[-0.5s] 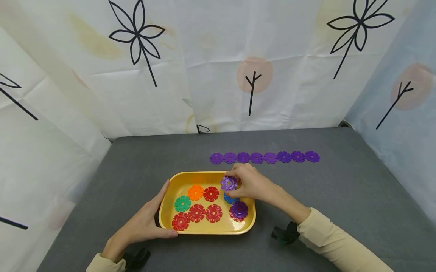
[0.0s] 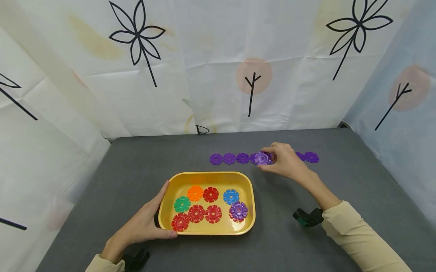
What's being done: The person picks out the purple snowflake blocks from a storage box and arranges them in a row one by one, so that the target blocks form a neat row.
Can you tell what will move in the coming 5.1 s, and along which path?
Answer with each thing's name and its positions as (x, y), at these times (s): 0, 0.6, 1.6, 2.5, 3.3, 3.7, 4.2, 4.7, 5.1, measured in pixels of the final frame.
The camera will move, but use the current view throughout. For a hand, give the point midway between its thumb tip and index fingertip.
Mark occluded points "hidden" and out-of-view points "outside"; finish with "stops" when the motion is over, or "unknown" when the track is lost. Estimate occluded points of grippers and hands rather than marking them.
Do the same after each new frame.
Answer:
purple snowflake block: (263, 158) (315, 153) (327, 156) stops
purple snowflake block: (238, 211) (238, 211) (238, 211) (238, 211) (233, 213) (228, 214) (227, 215) (225, 211) (225, 202)
right hand: (260, 160) (312, 154) (323, 153) (231, 197) (229, 220) (226, 219) (224, 220) (222, 217) (219, 208)

